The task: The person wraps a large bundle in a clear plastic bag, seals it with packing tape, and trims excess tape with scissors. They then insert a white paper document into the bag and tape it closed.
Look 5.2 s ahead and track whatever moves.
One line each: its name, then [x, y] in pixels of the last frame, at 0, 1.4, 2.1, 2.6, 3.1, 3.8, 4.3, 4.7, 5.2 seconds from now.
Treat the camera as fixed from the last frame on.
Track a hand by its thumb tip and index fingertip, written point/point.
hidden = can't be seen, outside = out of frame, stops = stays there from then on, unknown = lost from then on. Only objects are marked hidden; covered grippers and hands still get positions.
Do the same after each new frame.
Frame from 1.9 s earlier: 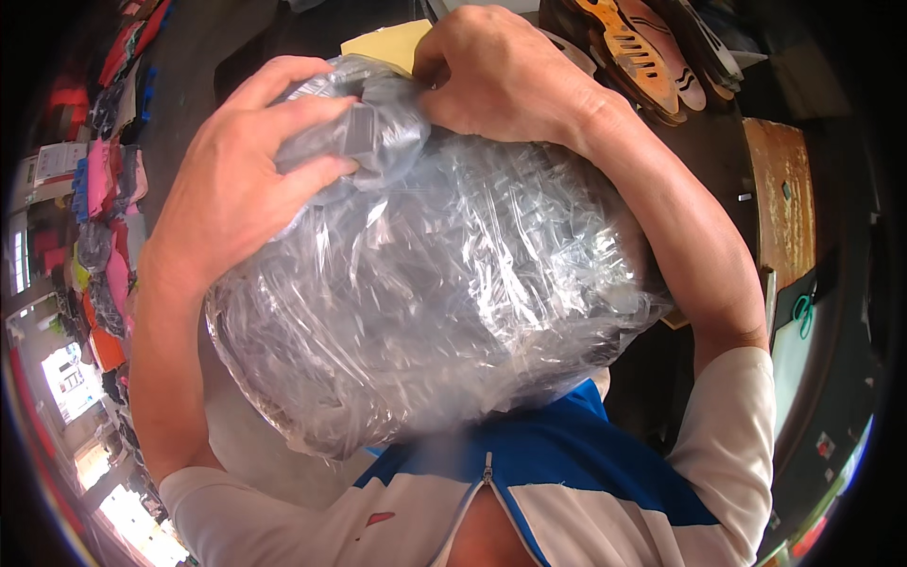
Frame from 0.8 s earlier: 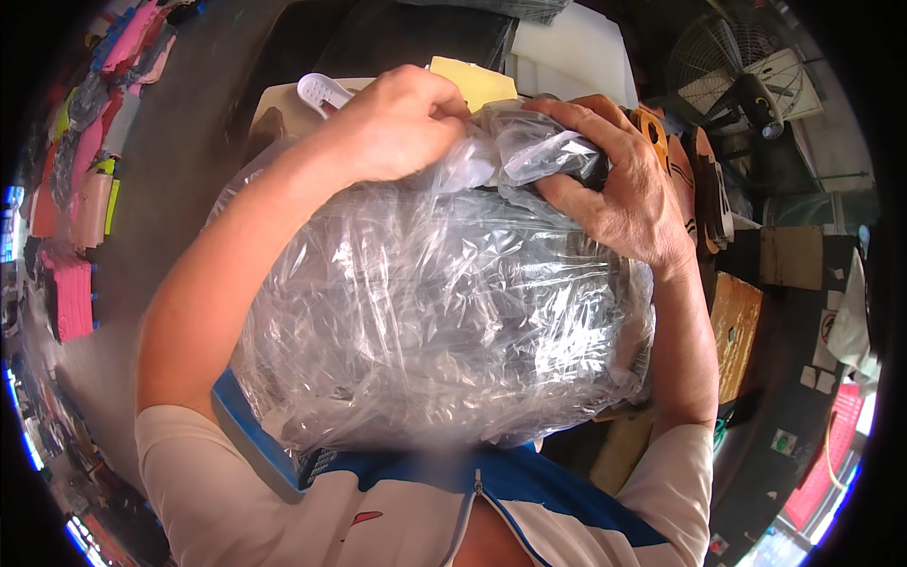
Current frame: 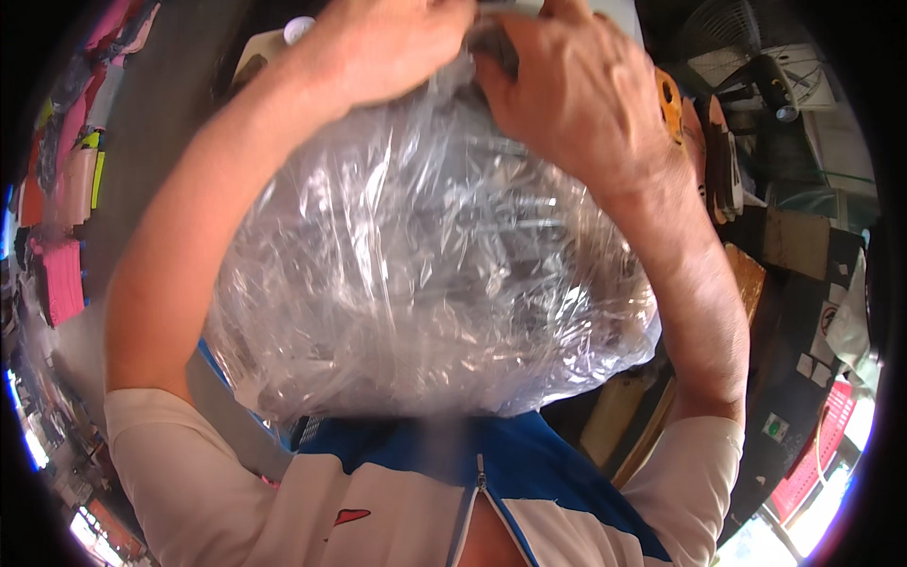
large bundle in clear plastic bag: [439, 255] [466, 272] [459, 273] [496, 269] [493, 261] [492, 250] [482, 248] [478, 266] [480, 253]
left hand: [460, 10]/[446, 28] outside [443, 155]/[443, 114] [477, 163]/[434, 129] [470, 159]/[444, 154] [420, 38]/[422, 19] [419, 37]/[407, 25] [448, 50]/[451, 46] [455, 90]/[472, 81]
right hand: [502, 54]/[523, 36] [481, 58]/[500, 51] [492, 67]/[504, 46] [518, 95]/[515, 54] [490, 104]/[512, 77] [487, 119]/[482, 98] [479, 97]/[498, 12] [471, 108]/[506, 32] [515, 103]/[532, 54]

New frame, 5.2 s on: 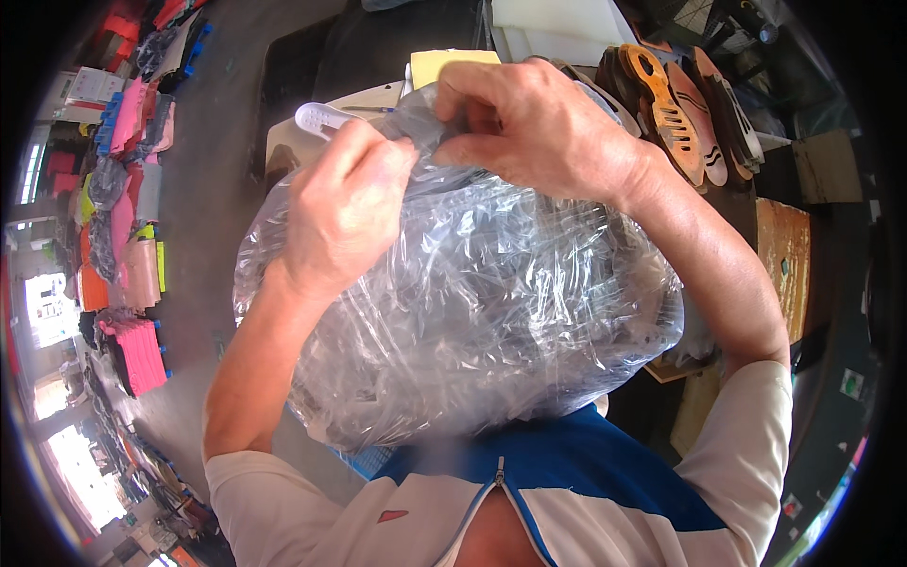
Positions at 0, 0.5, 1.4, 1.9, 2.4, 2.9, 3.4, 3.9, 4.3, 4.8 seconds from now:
large bundle in clear plastic bag: [461, 283] [477, 283] [488, 278] [472, 280] [479, 245] [487, 242] [462, 233] [456, 231] [449, 230] [465, 229]
left hand: [406, 159]/[410, 151] [398, 128]/[397, 126] [400, 112]/[395, 114] [409, 142]/[422, 135] [413, 177]/[430, 158] [402, 176]/[415, 157] [396, 198]/[407, 181] [395, 198]/[402, 184] [409, 223]/[413, 195] [468, 162]/[460, 86]
right hand: [455, 152]/[453, 105] [435, 142]/[445, 92] [469, 165]/[464, 106] [439, 146]/[452, 104] [515, 119]/[495, 85] [522, 107]/[511, 94] [528, 166]/[501, 136] [520, 171]/[470, 127] [509, 199]/[473, 165] [518, 207]/[484, 154]

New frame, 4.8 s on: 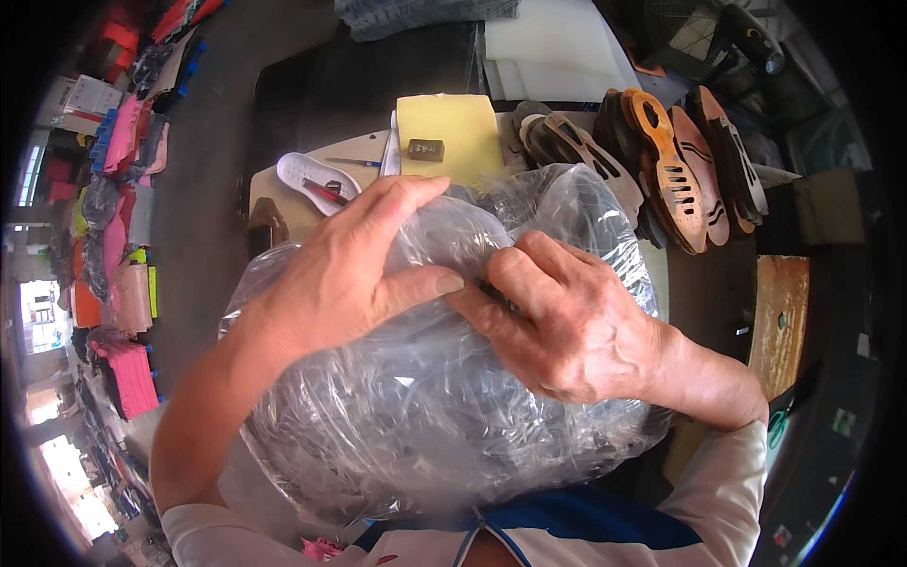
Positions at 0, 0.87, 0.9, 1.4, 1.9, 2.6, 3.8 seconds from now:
large bundle in clear plastic bag: [446, 361] [449, 361] [452, 362] [441, 319] [437, 327] [464, 336] [431, 339]
roll of clear packing tape: hidden [638, 300] [638, 300] [638, 300] [638, 300] [643, 307] [505, 462]
left hand: [450, 286]/[442, 187] [362, 269]/[396, 203] [362, 266]/[392, 201] [339, 250]/[353, 173] [330, 249]/[343, 172] [378, 288]/[373, 211] [427, 498]/[480, 435]
right hand: [504, 336]/[468, 286] [466, 329]/[470, 292] [482, 333]/[485, 291] [777, 442]/[782, 435] [743, 429]/[747, 421] [655, 306]/[656, 295] [610, 496]/[624, 500]

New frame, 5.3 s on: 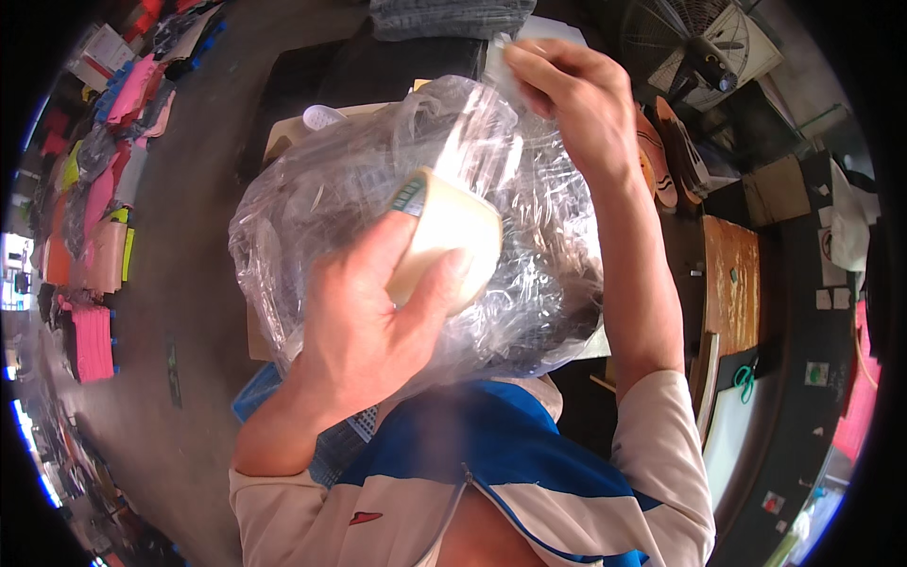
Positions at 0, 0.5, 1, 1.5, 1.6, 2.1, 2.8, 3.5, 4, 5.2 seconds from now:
large bundle in clear plastic bag: [418, 234] [418, 234] [418, 234] [418, 234] [418, 234] [427, 253] [423, 259] [439, 262] [439, 248] [439, 248]
roll of clear packing tape: [446, 244] [462, 201] [474, 225] [468, 357] [472, 384] [468, 421] [456, 415] [440, 430] [452, 408] [460, 415]
green-handled scissors: [745, 377] [745, 377] [745, 377] [745, 377] [745, 377] [745, 377] [745, 377] [745, 377] [745, 377] [664, 386]
left hand: [460, 254]/[447, 250] [440, 226]/[437, 216] [458, 262]/[451, 240] [476, 383]/[459, 383] [474, 399]/[467, 400] [473, 424]/[463, 424] [461, 407]/[451, 413] [462, 408]/[453, 398] [433, 389]/[439, 379] [437, 394]/[441, 385]
right hand: [513, 58]/[507, 62] [453, 38]/[454, 44] [441, 97]/[437, 102] [452, 103]/[444, 104] [452, 101]/[442, 100] [440, 73]/[440, 61] [417, 142]/[398, 131] [437, 120]/[416, 92] [626, 365]/[627, 354] [674, 433]/[651, 387]

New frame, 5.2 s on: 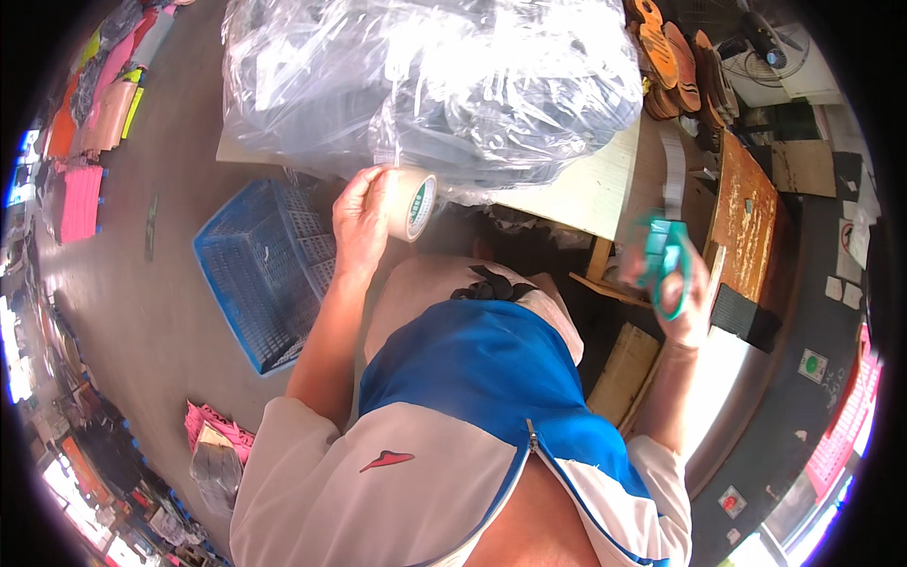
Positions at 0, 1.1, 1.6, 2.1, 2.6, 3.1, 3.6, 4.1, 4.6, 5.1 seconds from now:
roll of clear packing tape: [405, 203] [419, 215] [421, 215] [422, 249] [385, 262] [373, 234] [323, 234] [316, 237] [322, 231] [313, 226]
green-handled scissors: [666, 238] [517, 202] [485, 193] [497, 204] [692, 127] [616, 176] [587, 114] hidden hidden hidden
left hand: [386, 177]/[394, 172] [398, 183]/[410, 180] [400, 188]/[410, 184] [413, 236]/[416, 232] [367, 251]/[373, 255] [357, 219]/[365, 230] [310, 223]/[318, 228] [291, 226]/[300, 232] [294, 220]/[302, 227] [282, 224]/[290, 226]
right hand: [677, 296]/[648, 241] [526, 253]/[522, 199] [489, 237]/[487, 198] [499, 248]/[492, 209] [673, 146]/[670, 147] [597, 179]/[614, 186] outside outside outside outside

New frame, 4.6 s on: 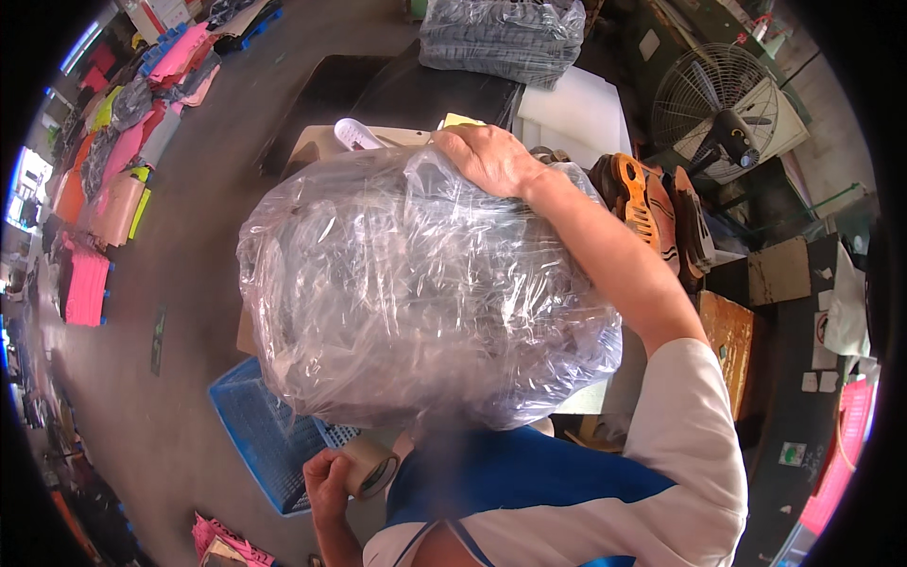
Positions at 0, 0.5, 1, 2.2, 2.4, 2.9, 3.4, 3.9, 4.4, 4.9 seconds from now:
roll of clear packing tape: [366, 466] [363, 474] [353, 474] [414, 372] [439, 369] [441, 312] [436, 351] [436, 362] [419, 473] [419, 453]
left hand: [341, 458]/[348, 462] [338, 472]/[345, 474] [320, 490]/[328, 489] [419, 385]/[410, 375] [465, 396]/[430, 359] [444, 320]/[399, 257] [435, 358]/[393, 294] [432, 372]/[384, 313] [415, 470]/[396, 438] [414, 448]/[410, 436]
right hand: [443, 123]/[441, 117] [408, 175]/[406, 159] [441, 267]/[426, 215] [468, 380]/[454, 362] [482, 356]/[463, 339] [465, 149]/[459, 161] [442, 120]/[439, 124] [441, 135]/[445, 133] [443, 132]/[445, 128] [460, 104]/[458, 96]

